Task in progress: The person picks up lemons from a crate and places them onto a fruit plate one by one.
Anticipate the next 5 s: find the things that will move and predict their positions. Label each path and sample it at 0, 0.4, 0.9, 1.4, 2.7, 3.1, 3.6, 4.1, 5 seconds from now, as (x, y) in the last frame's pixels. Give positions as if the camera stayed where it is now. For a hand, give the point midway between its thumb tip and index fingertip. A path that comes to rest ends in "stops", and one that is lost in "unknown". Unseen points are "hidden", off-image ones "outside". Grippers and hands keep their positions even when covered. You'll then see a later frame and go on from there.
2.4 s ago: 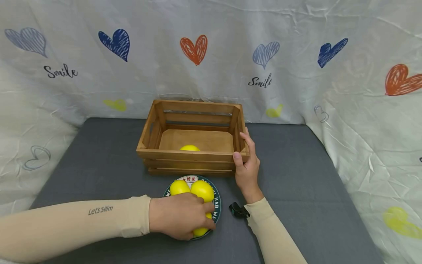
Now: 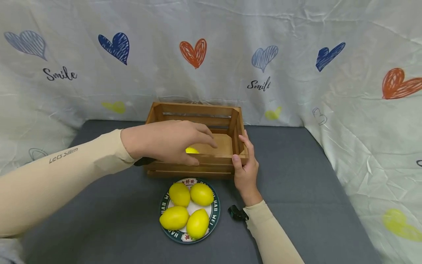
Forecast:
yellow lemon: (191, 152) (191, 152) (191, 152) (194, 151) (196, 151) (196, 145) (197, 142) (199, 137) (213, 189)
left hand: (205, 158) (200, 141) (199, 146) (197, 152) (193, 154) (195, 149) (195, 146) (200, 142) (213, 193)

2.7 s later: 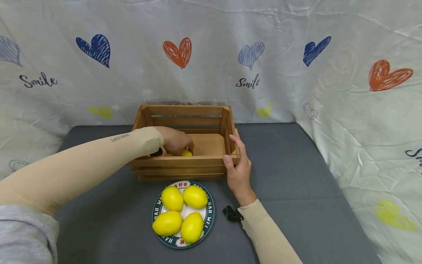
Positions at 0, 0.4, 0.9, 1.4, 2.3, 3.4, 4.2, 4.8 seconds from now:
yellow lemon: (185, 153) (185, 147) (185, 144) (186, 139) (201, 193) (199, 210) (195, 209) (192, 207)
left hand: (184, 156) (186, 151) (185, 148) (189, 144) (204, 196) (199, 214) (194, 211) (196, 208)

